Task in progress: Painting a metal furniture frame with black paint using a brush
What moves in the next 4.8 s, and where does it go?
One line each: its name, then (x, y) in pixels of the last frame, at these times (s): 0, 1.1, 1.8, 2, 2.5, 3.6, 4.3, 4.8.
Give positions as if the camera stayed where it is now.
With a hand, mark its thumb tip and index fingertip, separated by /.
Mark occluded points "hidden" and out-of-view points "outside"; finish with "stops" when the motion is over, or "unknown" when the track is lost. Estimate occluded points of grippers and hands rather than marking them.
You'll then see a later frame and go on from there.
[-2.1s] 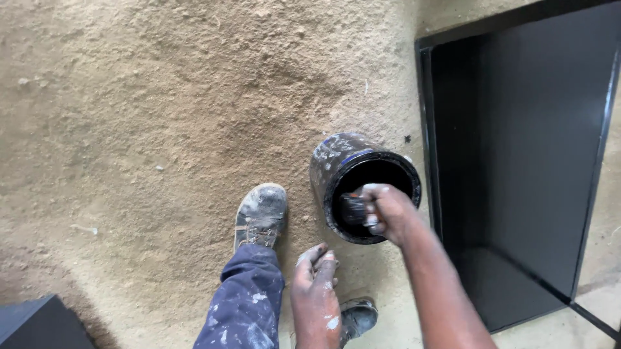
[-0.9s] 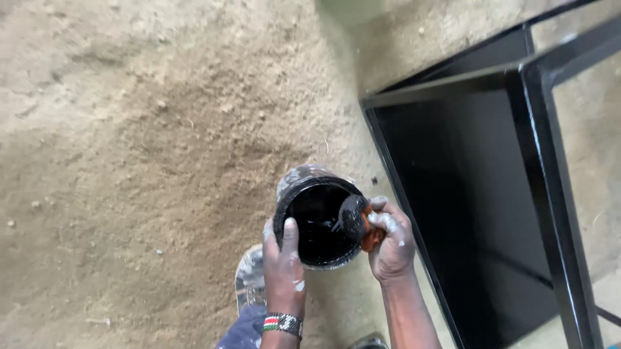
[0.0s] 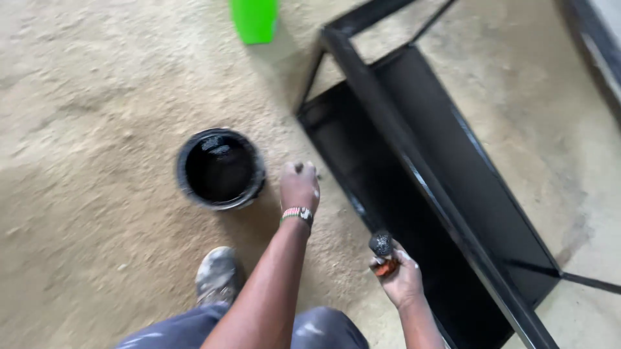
paint-soaked orange rag: (383, 253) (395, 258) (357, 189) (408, 269) (390, 253) (398, 250) (419, 267) (386, 212)
left hand: (309, 167)/(311, 175) (362, 218)/(361, 215) (331, 195)/(331, 192) (364, 216)/(363, 217) (330, 187)/(334, 191) (351, 197)/(351, 197) (371, 206)/(371, 207) (356, 197)/(359, 201)
right hand: (393, 250)/(388, 241) (400, 251)/(398, 254) (358, 191)/(360, 191) (408, 266)/(419, 266) (395, 251)/(399, 249) (402, 250)/(403, 248) (422, 266)/(422, 270) (387, 211)/(386, 211)

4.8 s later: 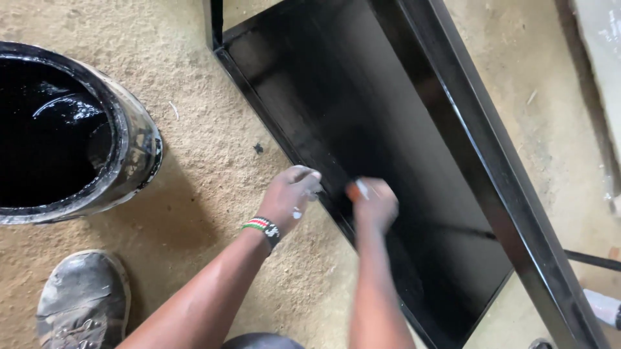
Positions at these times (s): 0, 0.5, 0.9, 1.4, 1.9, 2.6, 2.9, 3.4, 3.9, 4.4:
paint-soaked orange rag: (355, 191) (394, 229) (409, 235) (267, 136) (68, 140) (125, 157) (83, 174) (72, 173) (65, 176) (41, 180)
left hand: (318, 175)/(322, 180) (349, 173)/(352, 177) (334, 177)/(335, 181) (221, 178)/(235, 177) (8, 257)/(61, 237) outside outside outside outside outside
right hand: (356, 190)/(356, 189) (400, 226)/(400, 232) (410, 234)/(412, 231) (271, 126)/(271, 124) (62, 140)/(71, 135) (134, 143)/(136, 154) (86, 166)/(86, 158) (74, 166)/(68, 150) (52, 161)/(51, 166) (29, 163)/(32, 179)

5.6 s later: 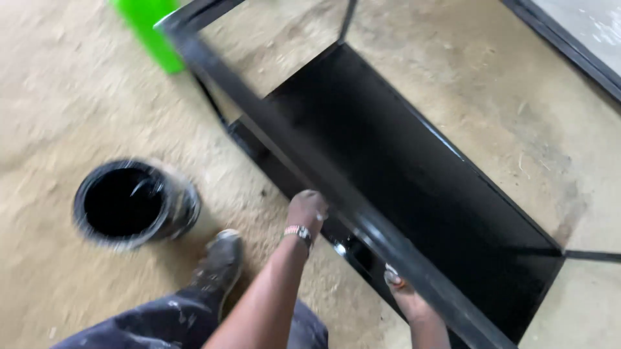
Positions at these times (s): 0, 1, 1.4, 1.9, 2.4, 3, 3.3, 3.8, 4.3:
paint-soaked orange rag: (394, 278) (378, 212) (391, 233) (390, 226) (389, 219) (443, 263) (434, 249) (420, 225) (443, 238)
left hand: (321, 198)/(319, 204) (320, 134)/(325, 136) (328, 135)/(334, 146) (336, 130)/(342, 138) (347, 134)/(352, 144) (356, 132)/(360, 141) (348, 119)/(351, 124) (346, 122)/(351, 131) (349, 123)/(353, 130)
right hand: (409, 249)/(411, 258) (375, 210)/(375, 211) (393, 232)/(387, 240) (333, 164)/(329, 169) (389, 218)/(389, 219) (442, 261)/(443, 259) (342, 150)/(343, 151) (424, 224)/(426, 221) (444, 240)/(436, 239)

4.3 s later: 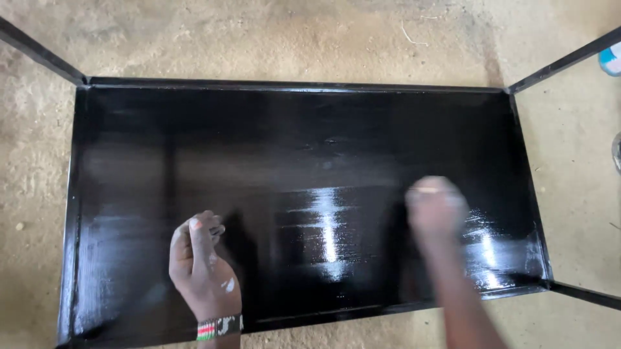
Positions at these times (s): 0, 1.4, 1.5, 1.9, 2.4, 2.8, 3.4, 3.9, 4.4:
paint-soaked orange rag: (413, 195) outside outside outside outside outside outside outside outside
right hand: (416, 196)/(410, 202) outside outside outside outside outside outside outside outside

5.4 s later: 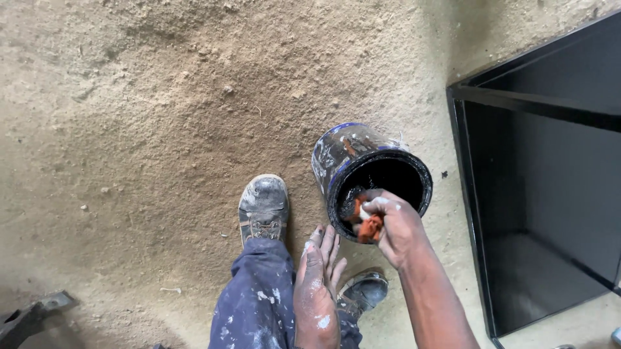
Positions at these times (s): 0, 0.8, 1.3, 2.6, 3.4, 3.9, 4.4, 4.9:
black paint can: (372, 181) (372, 181) (372, 181) (368, 179) (348, 138) stops
paint-soaked orange rag: (362, 215) (363, 209) (361, 201) (390, 192) (476, 214) (480, 102) (480, 176) (502, 241)
left hand: (308, 248)/(319, 227) (309, 248)/(321, 226) (310, 245)/(322, 225) (327, 206)/(309, 188) (488, 166)/(490, 183) (451, 165)/(445, 176) (463, 164)/(457, 176) (482, 159)/(476, 172)
right hand: (366, 208)/(365, 202) (364, 191)/(369, 196) (362, 196)/(354, 194) (402, 183)/(396, 179) (484, 207)/(481, 200) (477, 109)/(479, 109) (491, 171)/(486, 173) (508, 231)/(502, 233)

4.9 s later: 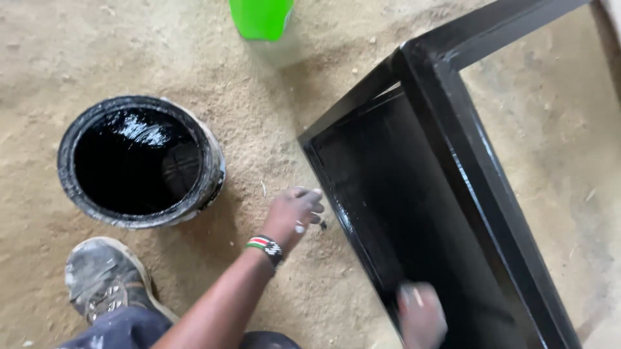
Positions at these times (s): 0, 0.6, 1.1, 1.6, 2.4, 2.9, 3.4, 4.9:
paint-soaked orange rag: (405, 296) (406, 279) (406, 268) (369, 149) (354, 113) (441, 271) (377, 86) (338, 224)
left hand: (320, 187)/(321, 202) (323, 187)/(325, 198) (335, 179)/(337, 188) (332, 170)/(334, 178) (329, 166)/(333, 178) (357, 176)/(359, 192) (296, 159)/(307, 168) (256, 160)/(271, 169)
right hand: (405, 280)/(404, 286) (337, 125)/(336, 137) (402, 265)/(413, 264) (369, 151)/(377, 159) (358, 115)/(359, 117) (446, 275)/(445, 269) (380, 79)/(383, 77) (340, 210)/(342, 208)

